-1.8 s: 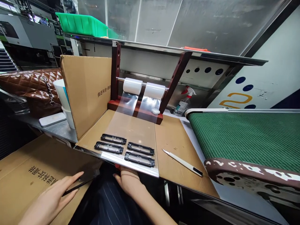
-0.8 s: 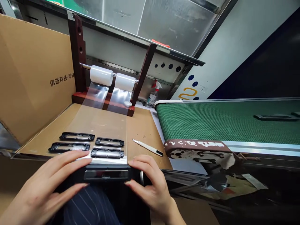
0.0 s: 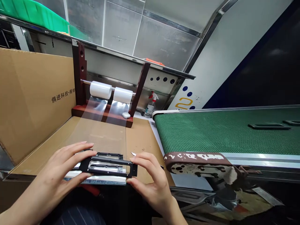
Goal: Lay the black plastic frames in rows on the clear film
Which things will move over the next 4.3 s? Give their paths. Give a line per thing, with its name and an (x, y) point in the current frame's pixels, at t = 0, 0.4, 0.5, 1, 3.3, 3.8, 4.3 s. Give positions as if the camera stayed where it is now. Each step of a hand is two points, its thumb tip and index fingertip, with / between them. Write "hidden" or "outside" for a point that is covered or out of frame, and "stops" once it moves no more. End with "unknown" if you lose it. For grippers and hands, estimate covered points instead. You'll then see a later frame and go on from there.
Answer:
black plastic frame: (109, 167) (109, 179) (113, 175) (113, 147) hidden hidden hidden
black plastic frame: (269, 127) (269, 127) (269, 127) (269, 127) (204, 88) hidden (108, 142)
right hand: (129, 177)/(131, 161) (131, 186)/(124, 193) (131, 183)/(125, 188) (123, 152)/(122, 144) (215, 95)/(217, 91) outside (140, 149)/(137, 137)

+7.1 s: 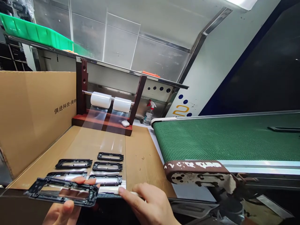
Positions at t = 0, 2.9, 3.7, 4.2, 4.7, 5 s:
black plastic frame: hidden hidden (88, 211) (82, 205) (84, 196) (88, 196)
white utility knife: (135, 196) hidden outside (141, 171) (133, 202) (132, 208)

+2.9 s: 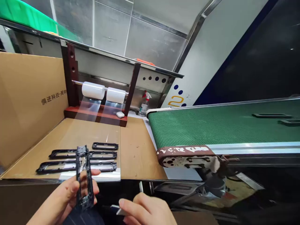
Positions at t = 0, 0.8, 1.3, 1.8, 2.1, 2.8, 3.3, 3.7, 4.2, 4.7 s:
black plastic frame: hidden (77, 192) (71, 188) (74, 180) (78, 181) (73, 184) (70, 177) (74, 177) (70, 178) (70, 180)
white utility knife: hidden (127, 200) (135, 155) (125, 181) (124, 184) (133, 170) (135, 141) stops

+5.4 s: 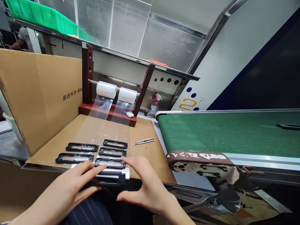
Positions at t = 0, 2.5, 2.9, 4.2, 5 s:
black plastic frame: (104, 179) (88, 134) (88, 136) (84, 135) (87, 135)
left hand: (97, 184)/(106, 165) (76, 120)/(77, 119) (81, 129)/(81, 124) unknown
right hand: (116, 200)/(121, 159) (97, 140)/(96, 134) (97, 140)/(96, 135) (95, 140)/(95, 132) (142, 140)/(142, 141)

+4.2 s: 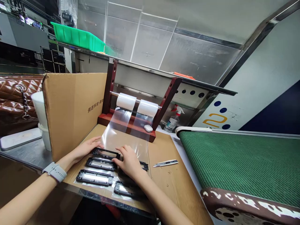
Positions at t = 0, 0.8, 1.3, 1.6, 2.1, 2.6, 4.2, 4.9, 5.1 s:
white utility knife: (166, 163) (163, 166) (152, 164) (134, 178) (135, 178) (156, 188) (151, 172) (131, 171) (128, 171)
right hand: (115, 158)/(116, 149) (166, 164)/(165, 165) (161, 167)/(156, 161) (139, 181)/(133, 177) (139, 181)/(133, 176) (162, 188)/(156, 184) (155, 173)/(150, 170) (142, 177)/(134, 167) (111, 172)/(104, 165)

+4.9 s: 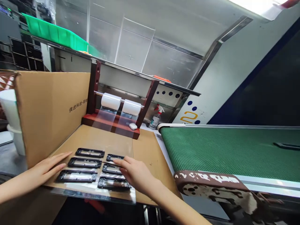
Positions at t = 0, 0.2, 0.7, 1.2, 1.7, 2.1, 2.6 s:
white utility knife: (112, 164) (110, 164) (103, 165) (96, 166) hidden hidden hidden
right hand: (124, 169)/(116, 160) (94, 167)/(86, 162) (84, 165)/(76, 163) (106, 166)/(99, 166) (113, 163)/(106, 166) (101, 154)/(94, 151) (88, 152)/(81, 150)

